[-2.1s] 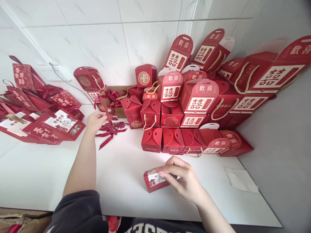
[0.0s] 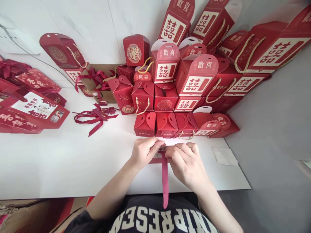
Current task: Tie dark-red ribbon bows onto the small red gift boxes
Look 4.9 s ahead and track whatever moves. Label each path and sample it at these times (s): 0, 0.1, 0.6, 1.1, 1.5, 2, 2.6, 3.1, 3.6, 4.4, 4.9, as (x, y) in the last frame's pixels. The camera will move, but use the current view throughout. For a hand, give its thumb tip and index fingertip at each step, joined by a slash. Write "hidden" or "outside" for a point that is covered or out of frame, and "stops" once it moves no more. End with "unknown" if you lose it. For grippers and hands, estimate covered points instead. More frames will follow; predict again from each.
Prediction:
short dark-red handle strap: (165, 178) (165, 178) (161, 179) (161, 167) (169, 181) (167, 180) (161, 177) (160, 175) (167, 177) (172, 170) (164, 171)
left hand: (161, 142)/(163, 147) (161, 142)/(162, 147) (162, 144)/(164, 148) (162, 144)/(163, 149) (162, 143)/(164, 148) (162, 144)/(164, 148) (162, 144)/(164, 149) (162, 145)/(165, 149) (160, 144)/(165, 143) (162, 138)/(165, 139) (160, 142)/(164, 142)
right hand: (173, 154)/(167, 158) (172, 153)/(167, 157) (170, 152)/(167, 152) (168, 152)/(166, 152) (169, 154)/(165, 154) (172, 152)/(167, 154) (171, 152)/(167, 155) (173, 151)/(168, 154) (173, 150)/(170, 153) (178, 146)/(176, 149) (172, 146)/(169, 149)

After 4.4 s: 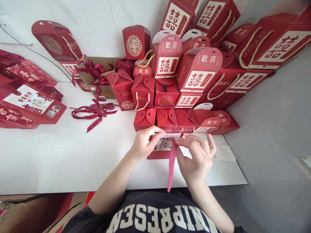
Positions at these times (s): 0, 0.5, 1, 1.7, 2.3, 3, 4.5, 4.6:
short dark-red handle strap: (172, 166) (164, 166) (164, 167) (160, 166) (176, 169) (168, 167) (184, 153) (180, 151)
left hand: (162, 134)/(165, 134) (161, 138)/(164, 137) (163, 140)/(169, 139) (163, 141)/(170, 140) (163, 147)/(169, 142) (168, 149)/(170, 145) (165, 150)/(171, 146) (166, 151)/(171, 148)
right hand: (178, 141)/(177, 145) (172, 141)/(170, 145) (176, 144)/(172, 147) (174, 144)/(171, 148) (171, 143)/(173, 145) (172, 150)/(174, 149) (176, 149)/(175, 149) (176, 149)/(176, 149)

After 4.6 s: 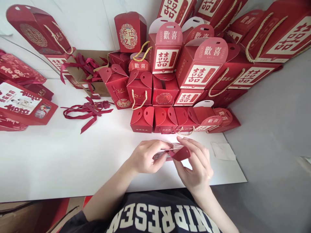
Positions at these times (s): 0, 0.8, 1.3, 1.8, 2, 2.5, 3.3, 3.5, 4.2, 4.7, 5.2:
small red gift box with white cartoon label: (165, 154) (160, 165) stops
short dark-red handle strap: (180, 154) (167, 140) (165, 139) (157, 136) (156, 138) (157, 141) (159, 141) (160, 141) (160, 142) (161, 141) (162, 140)
left hand: (165, 154)/(171, 151) (160, 160)/(156, 151) (157, 161)/(153, 154) (152, 155)/(147, 149) (152, 155)/(149, 147) (155, 156)/(152, 147) (157, 155)/(153, 147) stops
right hand: (176, 152)/(176, 153) (165, 158)/(162, 156) (174, 137)/(174, 133) (167, 137)/(163, 134) (163, 143)/(160, 142) (163, 148)/(159, 145) (165, 150)/(162, 148) (166, 150)/(163, 148) (164, 151)/(162, 149) (165, 151)/(164, 150) (166, 150)/(164, 151)

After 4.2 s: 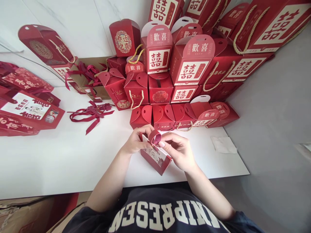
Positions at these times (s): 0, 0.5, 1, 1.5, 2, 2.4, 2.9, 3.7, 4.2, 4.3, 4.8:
small red gift box with white cartoon label: (156, 157) (156, 157) (156, 156) (156, 156) (157, 155) (157, 156) (157, 156) (158, 155) (157, 158) (157, 158) (164, 150)
short dark-red handle strap: (155, 137) (156, 136) (157, 135) (156, 136) (158, 135) (158, 136) (157, 136) (156, 136) (158, 142) (159, 141) (166, 134)
left hand: (153, 149)/(150, 142) (153, 147)/(149, 142) (154, 148)/(148, 142) (154, 149)/(147, 142) (155, 148)/(147, 142) (155, 149)/(147, 142) (156, 149)/(148, 143) (156, 148)/(147, 143) (158, 151)/(152, 145) (158, 149)/(154, 139) (162, 144)/(163, 135)
right hand: (160, 144)/(157, 143) (161, 144)/(159, 144) (161, 144)/(160, 145) (159, 146)/(160, 143) (161, 144)/(162, 144) (160, 147)/(161, 144) (158, 144)/(158, 142) (159, 145)/(160, 143) (160, 149)/(159, 148) (160, 147)/(160, 147) (168, 140)/(166, 139)

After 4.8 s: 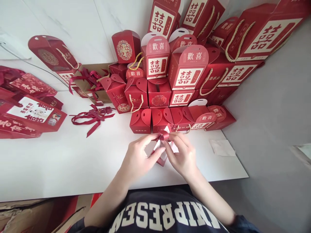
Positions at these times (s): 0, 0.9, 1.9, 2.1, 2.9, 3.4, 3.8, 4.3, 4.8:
left hand: (160, 146)/(161, 137) (159, 140)/(161, 136) (157, 140)/(159, 140) (157, 141)/(157, 141) (155, 141)/(159, 140) (156, 141)/(159, 139) (158, 139)/(160, 138) (160, 140)/(159, 135) (163, 141)/(159, 142)
right hand: (166, 142)/(164, 141) (162, 133)/(163, 133) (163, 138)/(164, 138) (163, 138)/(164, 138) (161, 143)/(163, 139) (164, 141)/(163, 138) (165, 139)/(164, 138) (173, 134)/(168, 133) (160, 136)/(159, 134)

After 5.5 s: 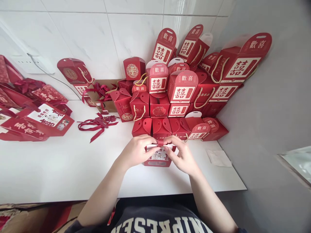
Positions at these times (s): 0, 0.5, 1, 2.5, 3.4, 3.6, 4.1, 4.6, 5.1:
small red gift box with white cartoon label: (158, 156) (158, 151) (137, 158) hidden (68, 112) stops
short dark-red handle strap: (160, 142) (160, 140) (152, 146) hidden hidden hidden hidden hidden hidden
long dark-red satin ribbon: (94, 127) (94, 127) (94, 127) (94, 127) (98, 124) (85, 113) (132, 142) (155, 148) (151, 141)
left hand: (159, 147)/(158, 146) (158, 145)/(155, 150) (142, 169)/(144, 155) unknown
right hand: (164, 147)/(163, 146) (164, 146)/(163, 146) (170, 148)/(162, 146) (161, 154)/(161, 160) (169, 156)/(166, 158) (168, 154)/(165, 155) (147, 136)/(143, 121) (188, 144)/(185, 145) (205, 137)/(201, 137)

